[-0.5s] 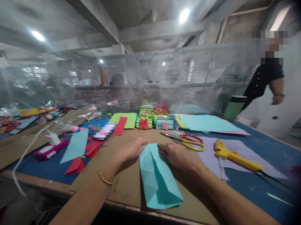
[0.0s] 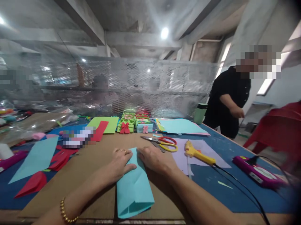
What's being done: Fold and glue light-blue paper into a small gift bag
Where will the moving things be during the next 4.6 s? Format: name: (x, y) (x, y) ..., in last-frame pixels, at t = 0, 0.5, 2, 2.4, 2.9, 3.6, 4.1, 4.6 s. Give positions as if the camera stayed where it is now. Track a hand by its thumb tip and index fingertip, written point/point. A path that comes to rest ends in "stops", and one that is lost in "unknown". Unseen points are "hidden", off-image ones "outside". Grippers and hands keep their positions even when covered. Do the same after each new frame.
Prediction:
light-blue folded paper bag: (134, 186) (133, 181) (130, 177) (128, 181) (128, 176) (130, 169) stops
left hand: (135, 166)/(134, 160) (119, 170)/(122, 158) (116, 173)/(123, 147) (129, 169)/(136, 150) (126, 159)/(135, 154) (123, 155)/(129, 154) (124, 155)/(128, 155) (125, 155)/(126, 153)
right hand: (139, 156)/(141, 157) (141, 137)/(137, 138) (139, 153)/(134, 153) (141, 156)/(138, 158) (143, 155)/(139, 155) (143, 152)/(136, 154) (140, 155)/(131, 155) (135, 155)/(133, 160)

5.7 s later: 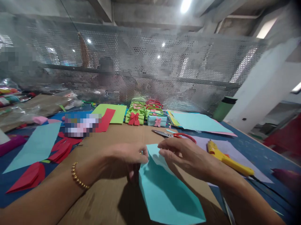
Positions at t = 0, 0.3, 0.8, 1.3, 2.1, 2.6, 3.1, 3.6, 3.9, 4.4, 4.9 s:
light-blue folded paper bag: (167, 187) (166, 191) (168, 184) (166, 179) (160, 177) (165, 178) (168, 177) (167, 181) (172, 182) (163, 177) (162, 179)
left hand: (147, 166)/(150, 164) (143, 167)/(149, 163) (144, 167)/(151, 158) (144, 166)/(153, 155) (145, 166)/(152, 158) (140, 165)/(146, 162) (139, 166)/(144, 163) (145, 164)/(138, 162) (136, 164)/(134, 164) (136, 164)/(132, 163) (138, 171)/(135, 165)
right hand: (160, 152)/(161, 153) (161, 173)/(158, 163) (166, 162)/(165, 166) (165, 156)/(166, 159) (157, 156)/(160, 155) (152, 161)/(160, 156) (147, 161)/(159, 155) (145, 161)/(161, 156) (147, 158)/(161, 154) (150, 159)/(161, 153) (152, 158)/(154, 149)

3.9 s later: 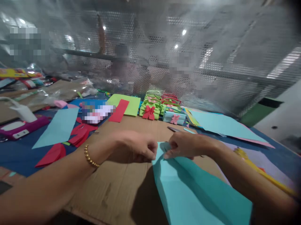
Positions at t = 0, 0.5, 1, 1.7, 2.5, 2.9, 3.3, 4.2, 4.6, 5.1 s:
light-blue folded paper bag: (195, 191) (184, 182) (184, 184) (182, 187) (175, 182) (183, 187) (187, 195) (196, 213) (199, 215) (198, 215)
left hand: (153, 162)/(151, 162) (153, 163)/(149, 161) (155, 170)/(151, 162) (147, 159)/(147, 159) (148, 163)/(149, 160) (157, 152)/(150, 153) (159, 149)/(155, 146) (160, 155)/(160, 149) (161, 157)/(164, 148) (161, 157)/(164, 148)
right hand: (163, 157)/(179, 155) (166, 158)/(179, 154) (170, 158)/(172, 149) (166, 161)/(152, 165) (172, 156)/(163, 158) (179, 130)/(178, 130) (182, 151)/(192, 166) (187, 178)/(192, 180) (188, 177)/(193, 181) (181, 172)/(183, 176)

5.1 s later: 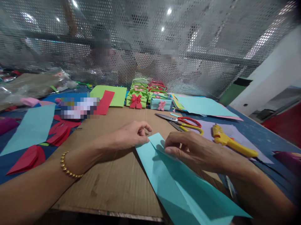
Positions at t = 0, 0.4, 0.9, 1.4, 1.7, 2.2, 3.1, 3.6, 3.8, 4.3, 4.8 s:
light-blue folded paper bag: (181, 183) (177, 183) (175, 186) (178, 184) (178, 182) (177, 181) (176, 181) (174, 180) (174, 180) (175, 180) (176, 181)
left hand: (149, 142)/(152, 133) (147, 136)/(151, 129) (147, 132)/(151, 126) (140, 156)/(136, 154) (142, 156)/(139, 155) (145, 161)/(139, 155) (144, 164)/(139, 156) (143, 161)/(138, 156) (144, 160)/(139, 156) (143, 161)/(137, 156) (139, 160)/(139, 156)
right hand: (166, 152)/(169, 154) (166, 159)/(150, 155) (164, 156)/(149, 159) (167, 155)/(152, 150) (168, 155)/(158, 151) (160, 154)/(151, 161) (161, 154)/(150, 159) (166, 156)/(154, 157) (167, 155)/(155, 155) (160, 155)/(155, 155) (158, 155)/(150, 153)

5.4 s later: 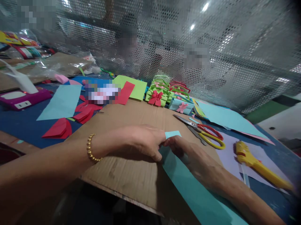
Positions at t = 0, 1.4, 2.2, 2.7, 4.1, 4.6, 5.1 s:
light-blue folded paper bag: (194, 189) (192, 178) (185, 166) (195, 173) (200, 173) (189, 170) (186, 166)
left hand: (157, 159)/(156, 154) (156, 166)/(154, 153) (168, 150)/(165, 145) (170, 150)/(167, 144) (171, 149)/(170, 151) (170, 149)/(177, 150) (168, 149)/(170, 143)
right hand: (172, 157)/(165, 151) (176, 171)/(166, 163) (184, 158)/(179, 164) (201, 152)/(197, 151) (199, 156)/(195, 154) (191, 153)/(191, 151) (185, 152)/(192, 148)

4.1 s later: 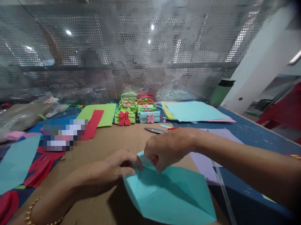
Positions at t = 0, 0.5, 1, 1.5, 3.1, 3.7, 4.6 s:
light-blue folded paper bag: (167, 191) (159, 189) (157, 186) (157, 183) (160, 178) (159, 174) (165, 176)
left hand: (137, 174)/(140, 174) (137, 173)/(147, 170) (136, 173)/(140, 164) (136, 173)/(145, 169) (138, 172)/(143, 174) (137, 172)/(135, 168) (139, 174)/(133, 161)
right hand: (162, 171)/(159, 169) (159, 168)/(160, 164) (154, 169)/(160, 161) (154, 168)/(157, 161) (152, 170)/(147, 154) (150, 168)/(140, 155) (150, 171)/(140, 159)

